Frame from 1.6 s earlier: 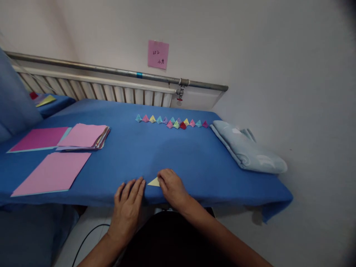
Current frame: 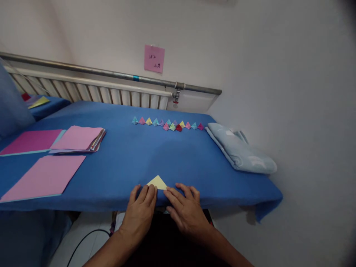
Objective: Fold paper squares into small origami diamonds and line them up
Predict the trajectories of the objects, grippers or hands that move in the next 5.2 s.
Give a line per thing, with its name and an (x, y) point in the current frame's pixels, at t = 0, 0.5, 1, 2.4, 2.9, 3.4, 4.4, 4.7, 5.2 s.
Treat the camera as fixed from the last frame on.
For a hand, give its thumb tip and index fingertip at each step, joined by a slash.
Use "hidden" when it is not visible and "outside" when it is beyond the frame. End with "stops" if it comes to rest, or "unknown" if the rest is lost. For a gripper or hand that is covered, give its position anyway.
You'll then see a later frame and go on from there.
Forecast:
yellow origami paper: (157, 182) (153, 184) (152, 183) (158, 199) (157, 206) (157, 203) (160, 179) (157, 177) (157, 174)
left hand: (151, 198)/(157, 188) (150, 200)/(157, 190) (137, 200)/(148, 186) (153, 198)/(154, 198) (152, 202)/(152, 204) (151, 201)/(152, 201) (162, 189)/(160, 191) (157, 180)/(156, 182) (154, 176)/(154, 175)
right hand: (171, 205)/(163, 192) (156, 193)/(153, 181) (155, 200)/(153, 181) (162, 196)/(154, 197) (160, 201)/(151, 204) (161, 198)/(155, 199) (164, 180)/(162, 186) (161, 181)/(157, 184) (162, 175)/(155, 171)

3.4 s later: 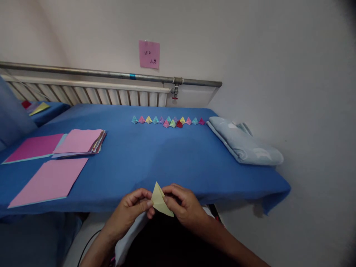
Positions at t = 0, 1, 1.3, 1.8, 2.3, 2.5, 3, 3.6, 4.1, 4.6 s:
yellow origami paper: (160, 202) (162, 177) (159, 176) (159, 173) (159, 177) (157, 178) (153, 183) (154, 192) (153, 195) (149, 189)
left hand: (154, 200)/(155, 201) (164, 188)/(162, 190) (159, 178)/(158, 181) (156, 175)/(156, 174) (155, 177)/(157, 174) (154, 178)/(154, 175) (153, 180)/(147, 174) (150, 182)/(152, 183) (142, 176)/(152, 183) (143, 178)/(143, 185)
right hand: (164, 197)/(158, 198) (166, 179)/(164, 185) (164, 179)/(159, 183) (164, 173)/(157, 169) (162, 172)/(157, 172) (161, 174)/(157, 173) (160, 177)/(157, 170) (155, 183)/(158, 190) (156, 186)/(159, 191) (153, 195)/(155, 201)

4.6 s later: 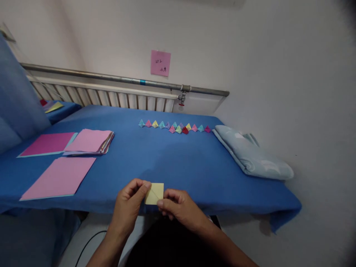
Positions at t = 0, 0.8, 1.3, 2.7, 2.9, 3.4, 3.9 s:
yellow origami paper: (155, 194) (156, 193) (157, 195) (168, 209) (172, 196) (165, 192) (159, 192)
left hand: (149, 182)/(149, 189) (155, 185)/(152, 192) (159, 189)/(155, 193) (161, 205)/(161, 216) (157, 196)/(155, 209) (164, 194)/(162, 205) (153, 195)/(152, 200)
right hand: (158, 200)/(160, 207) (158, 198)/(161, 207) (159, 200)/(160, 207) (169, 195)/(169, 205) (172, 182)/(174, 191) (165, 181)/(167, 187) (158, 181)/(158, 185)

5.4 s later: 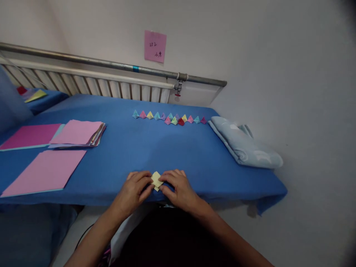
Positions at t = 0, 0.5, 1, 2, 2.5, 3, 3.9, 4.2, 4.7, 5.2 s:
left hand: (152, 184)/(154, 182) (150, 182)/(154, 182) (150, 181)/(152, 182) (149, 176)/(149, 180) (149, 176)/(148, 180) (150, 176)/(148, 178) (153, 180)/(157, 181) (152, 183)/(158, 181) (136, 191)/(150, 181) (143, 181)/(150, 180)
right hand: (161, 186)/(158, 182) (163, 182)/(159, 182) (163, 180)/(161, 182) (163, 176)/(164, 181) (163, 176)/(165, 180) (163, 176)/(166, 180) (167, 175)/(166, 174) (158, 173)/(155, 176) (156, 177)/(156, 176) (165, 176)/(167, 175)

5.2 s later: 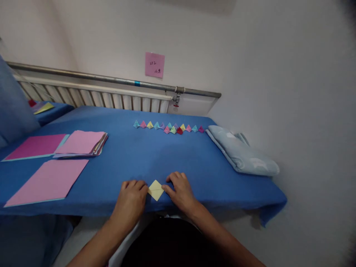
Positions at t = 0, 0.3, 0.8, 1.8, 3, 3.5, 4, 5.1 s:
yellow origami paper: (156, 190) (156, 190) (155, 190) (157, 182) (154, 192) (153, 189) stops
left hand: (143, 189)/(150, 188) (153, 182)/(161, 180) (151, 186)/(152, 183) (155, 183)/(155, 186) (147, 198)/(152, 195) (147, 193)/(149, 193) (147, 189)/(147, 193) (146, 188)/(144, 193)
right hand: (164, 184)/(167, 183) (166, 184)/(168, 182) (174, 179)/(174, 177) (163, 185)/(163, 190) (158, 198)/(156, 194) (158, 191)/(159, 193) (160, 186)/(160, 192) (161, 186)/(162, 191)

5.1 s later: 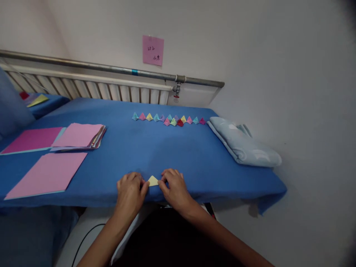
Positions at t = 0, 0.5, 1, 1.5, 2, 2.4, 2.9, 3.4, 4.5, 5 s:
left hand: (146, 180)/(145, 185) (147, 181)/(142, 186) (147, 186)/(156, 185) (145, 186)/(156, 183) (147, 187)/(156, 183) (148, 188)/(158, 182) (144, 190)/(157, 182) (132, 197)/(147, 185) (144, 197)/(153, 185) (147, 193)/(154, 185)
right hand: (162, 178)/(162, 183) (161, 180)/(163, 183) (162, 179)/(164, 182) (158, 182)/(159, 181) (158, 182)/(160, 183) (158, 180)/(160, 183) (157, 180)/(151, 181) (155, 183)/(151, 183) (155, 180)/(152, 177) (165, 182)/(165, 167)

